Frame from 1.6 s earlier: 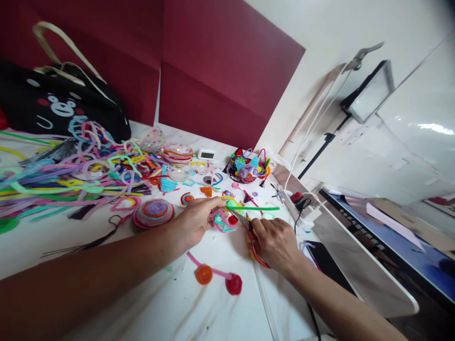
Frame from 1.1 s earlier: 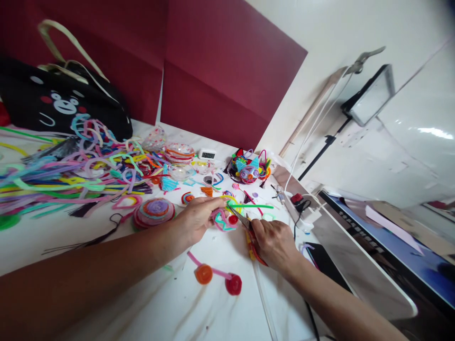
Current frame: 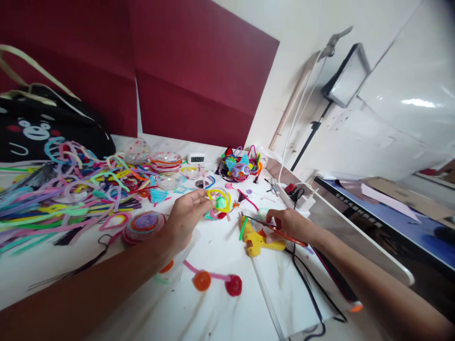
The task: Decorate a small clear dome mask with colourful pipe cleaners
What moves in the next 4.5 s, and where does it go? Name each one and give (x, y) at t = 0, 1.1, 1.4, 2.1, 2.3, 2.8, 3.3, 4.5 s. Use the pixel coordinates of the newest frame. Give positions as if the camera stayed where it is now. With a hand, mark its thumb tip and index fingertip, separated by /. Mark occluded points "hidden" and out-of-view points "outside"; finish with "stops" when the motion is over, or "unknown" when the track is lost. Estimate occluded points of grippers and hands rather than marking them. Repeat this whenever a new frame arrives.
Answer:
small dome mask with yellow pipe cleaner eyes: (218, 204) (230, 208) (231, 212) (230, 219) (229, 219) (229, 219) (229, 221) (229, 225)
left hand: (220, 201)/(216, 195) (232, 208)/(225, 199) (233, 213)/(226, 201) (231, 221)/(223, 206) (231, 221)/(222, 204) stops
right hand: (266, 240)/(267, 225) (243, 224)/(247, 221) (238, 224)/(245, 221) (235, 225)/(238, 223) (235, 225)/(238, 224) (236, 226)/(239, 223) (235, 227)/(241, 224) (238, 230)/(241, 221)

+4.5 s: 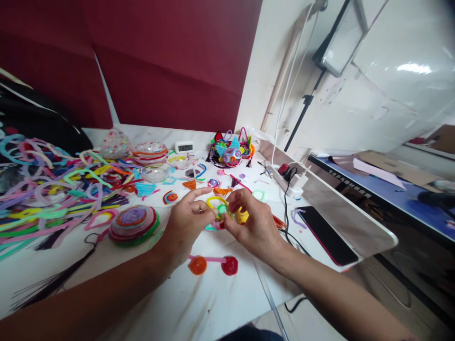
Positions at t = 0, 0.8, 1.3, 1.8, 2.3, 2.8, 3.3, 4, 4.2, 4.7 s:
small dome mask with yellow pipe cleaner eyes: (218, 211) (211, 205) (206, 202) (205, 199) (203, 199) (202, 200) (204, 200) stops
yellow hot glue gun: (242, 217) (242, 217) (242, 217) (245, 214) (244, 212) (257, 195) (250, 206) (244, 212) stops
left hand: (219, 210)/(213, 190) (213, 202)/(204, 187) (207, 196)/(199, 183) (204, 194)/(196, 183) (201, 194)/(193, 184) (202, 194)/(193, 186) (204, 194)/(196, 186) (206, 196)/(197, 187) stops
right hand: (228, 216)/(229, 207) (274, 251)/(261, 248) (255, 250)/(244, 249) (264, 231)/(249, 214) (260, 229)/(246, 206) (260, 217)/(253, 212) (248, 229)/(248, 212) (245, 230)/(240, 228) stops

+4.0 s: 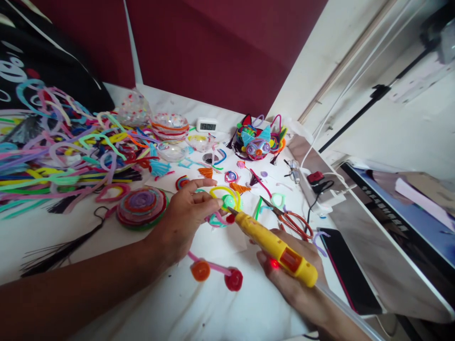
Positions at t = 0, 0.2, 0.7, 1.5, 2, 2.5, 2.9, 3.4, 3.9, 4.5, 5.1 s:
small dome mask with yellow pipe cleaner eyes: (224, 205) (224, 205) (224, 205) (224, 206) (223, 206) (223, 207) (223, 204) (222, 193) (239, 195) (252, 211) (253, 221)
yellow hot glue gun: (276, 248) (274, 247) (273, 247) (271, 245) (270, 245) (275, 248) (280, 258) (254, 240) (268, 264) stops
left hand: (225, 201)/(215, 184) (226, 202)/(216, 184) (224, 203)/(215, 185) (225, 204)/(215, 186) (223, 203)/(214, 187) (224, 202)/(215, 186) (224, 200)/(213, 182) (222, 189)/(210, 167) (241, 206)/(223, 160) (258, 223)/(241, 170) (257, 231)/(241, 171)
right hand: (264, 256)/(258, 252) (262, 255)/(256, 249) (260, 254)/(254, 249) (256, 253)/(261, 257) (256, 253)/(265, 257) (261, 257)/(258, 248) (267, 266)/(264, 250) (263, 251)/(253, 228) (265, 235)/(267, 217) (255, 218)/(262, 216) (259, 222)/(260, 194)

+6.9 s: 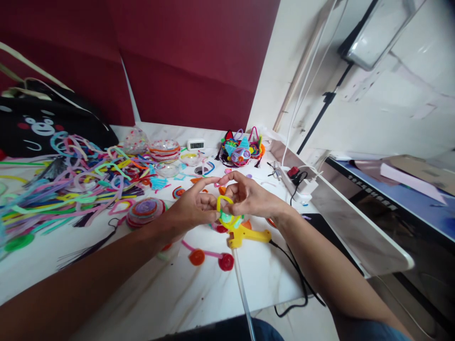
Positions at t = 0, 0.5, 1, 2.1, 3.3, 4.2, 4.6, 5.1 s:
small dome mask with yellow pipe cleaner eyes: (227, 213) (227, 212) (226, 212) (223, 211) (223, 210) (223, 211) (223, 212) (221, 204)
left hand: (223, 216)/(221, 182) (224, 217)/(221, 182) (222, 218)/(220, 182) (222, 212)/(219, 183) (220, 211)/(219, 184) (222, 204)/(221, 204) (223, 205)/(221, 205) (218, 199)/(218, 199)
right hand: (226, 214)/(223, 187) (223, 212)/(224, 186) (223, 211)/(222, 185) (220, 214)/(222, 185) (226, 212)/(225, 186) (225, 207)/(227, 186) (225, 213)/(225, 187) (240, 185)/(236, 178)

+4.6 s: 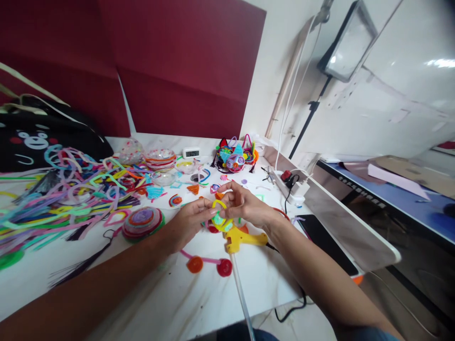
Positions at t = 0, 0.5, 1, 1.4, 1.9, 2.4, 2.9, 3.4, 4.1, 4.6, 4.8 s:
small dome mask with yellow pipe cleaner eyes: (220, 217) (217, 210) (214, 208) (212, 207) (212, 204) (208, 197) (210, 199) (211, 200) (206, 196) (208, 196) (210, 199)
red-handled scissors: (280, 213) (280, 213) (280, 213) (280, 213) (280, 213) (280, 213) (273, 210) (266, 207) (251, 189) (248, 168) (242, 175)
green pipe cleaner length: hidden (245, 213) (245, 213) (245, 213) (245, 213) (244, 207) (243, 201) (256, 164) (255, 147) (255, 136) (251, 140)
right hand: (221, 218)/(221, 193) (235, 189)/(231, 183) (241, 197)/(242, 204) (256, 224)/(257, 233) (261, 219)/(263, 228) (242, 224)/(239, 221) (243, 200)/(241, 200) (255, 154)/(259, 157) (248, 137)/(255, 139) (251, 127)/(258, 127) (247, 132)/(252, 132)

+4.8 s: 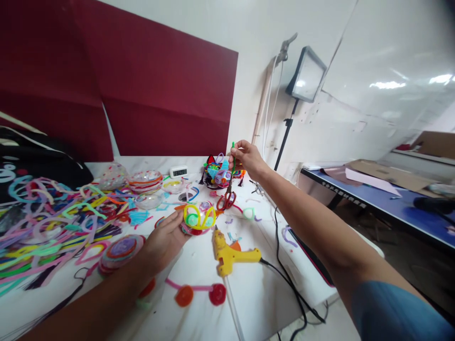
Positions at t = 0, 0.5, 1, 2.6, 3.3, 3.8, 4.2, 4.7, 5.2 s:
small dome mask with yellow pipe cleaner eyes: (198, 219) (208, 225) (219, 203) (203, 216) (206, 230) (207, 229) (204, 228) (200, 230) (201, 230)
red-handled scissors: (229, 191) (219, 202) (208, 204) (241, 222) (243, 243) hidden hidden hidden hidden
green pipe cleaner length: (233, 158) (216, 167) (205, 158) (249, 208) (232, 218) (230, 221) (227, 222) (224, 223) (221, 225)
left hand: (187, 214)/(191, 206) (198, 215)/(205, 206) (211, 195)/(212, 199) (189, 212)/(193, 201) (193, 226)/(198, 214) (193, 228)/(195, 224) (203, 236)/(203, 221) (206, 238)/(199, 222) (206, 238)/(199, 222)
right hand: (230, 150)/(235, 150) (211, 155)/(216, 156) (199, 143)/(205, 145) (244, 220)/(247, 221) (222, 226)/(221, 224) (223, 225)/(222, 221) (219, 225)/(220, 223) (215, 225)/(219, 226) (228, 221)/(220, 218)

